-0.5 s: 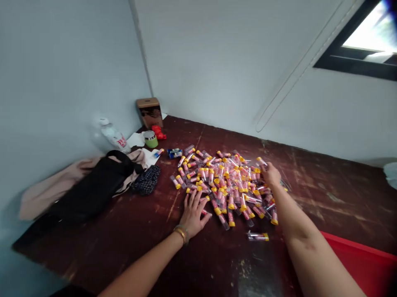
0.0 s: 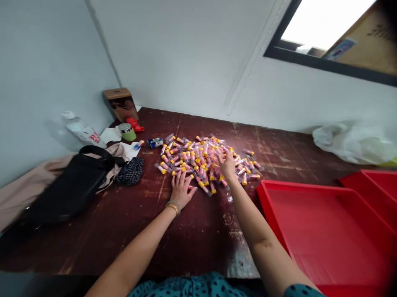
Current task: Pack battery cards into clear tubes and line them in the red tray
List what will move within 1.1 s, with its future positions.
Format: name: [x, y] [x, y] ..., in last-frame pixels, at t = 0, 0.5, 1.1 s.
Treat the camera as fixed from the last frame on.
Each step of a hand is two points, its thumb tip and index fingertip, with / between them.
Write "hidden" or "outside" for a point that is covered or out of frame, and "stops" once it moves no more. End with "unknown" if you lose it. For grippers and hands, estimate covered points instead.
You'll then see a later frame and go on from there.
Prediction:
clear tube with yellow cap: [249, 153] [249, 153] [256, 138]
right hand: [218, 154]/[221, 150] [252, 152]/[252, 150] [249, 143]/[250, 143]

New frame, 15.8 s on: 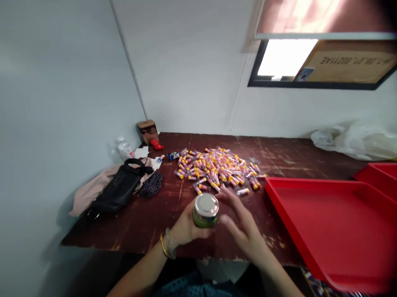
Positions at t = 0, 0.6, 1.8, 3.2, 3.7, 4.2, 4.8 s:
green metal flask: [205, 216] [198, 219] [206, 236] [155, 150] stops
silver flask lid: [207, 205] [192, 212] [204, 232] [153, 146] stops
dark patterned cloth: [151, 185] [151, 185] [151, 185] [151, 185] [222, 236] [239, 219] [250, 208]
left hand: [219, 234]/[215, 202] [206, 232]/[205, 209] [213, 253]/[215, 222] [162, 161]/[154, 154] [231, 238]/[235, 238] [219, 205]/[219, 199] [194, 231]/[194, 226]
right hand: [215, 216]/[215, 189] [203, 228]/[200, 193] [202, 242]/[197, 216] unknown

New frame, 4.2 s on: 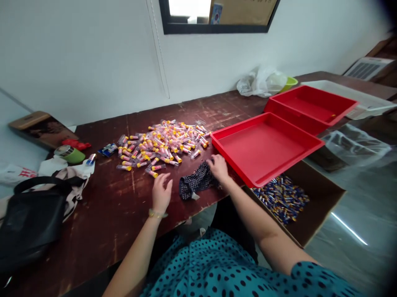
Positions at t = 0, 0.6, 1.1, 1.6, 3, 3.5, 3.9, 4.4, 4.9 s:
dark patterned cloth: [196, 181] [202, 167] [102, 208] stops
stack of blue battery cards: [106, 151] [106, 151] [106, 151] [106, 149] [189, 205] [197, 202] [190, 203] [182, 201] [109, 173]
stack of blue battery cards: [112, 148] [112, 148] [112, 148] hidden [194, 200] [203, 198] [204, 198] [208, 193] [207, 202]
left hand: [172, 179]/[171, 174] [151, 217]/[153, 212] [99, 200]/[100, 197] [111, 150]/[105, 145] [196, 214]/[186, 192] [203, 213]/[199, 199] [197, 212]/[192, 199] [183, 203]/[186, 198] [113, 171]/[113, 171]
right hand: [205, 163]/[207, 159] [206, 171]/[205, 164] [176, 207]/[170, 197] [190, 194]/[187, 187] [195, 213]/[194, 193] [204, 208]/[202, 192] [204, 204]/[202, 190] [212, 195]/[211, 186] [208, 197]/[206, 191]

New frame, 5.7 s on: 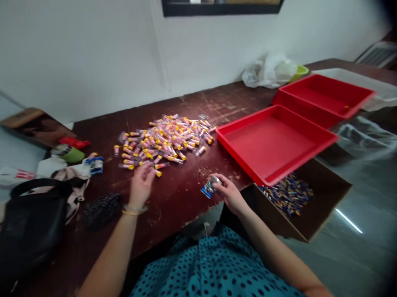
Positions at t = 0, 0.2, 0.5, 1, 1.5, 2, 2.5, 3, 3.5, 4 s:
stack of blue battery cards: [210, 187] [209, 199] [210, 203] [212, 198] [214, 193] [208, 196] [205, 202] [199, 198] [188, 200] [162, 198]
single blue battery card: hidden hidden hidden hidden hidden hidden hidden hidden [191, 207] [195, 183]
left hand: [152, 169]/[151, 163] [197, 187]/[210, 188] [204, 195]/[216, 196] [206, 195]/[216, 191] [214, 195]/[213, 184] [206, 196]/[207, 185] [202, 202]/[206, 194] [197, 198]/[204, 192] [185, 193]/[187, 192] [167, 196]/[168, 188]
right hand: [213, 187]/[211, 178] [212, 195]/[207, 184] [227, 199]/[222, 188] [230, 197]/[223, 188] [217, 195]/[212, 181] [214, 196]/[210, 190] [210, 193]/[208, 192] [206, 195]/[202, 193] [197, 205]/[194, 207] [199, 180]/[201, 180]

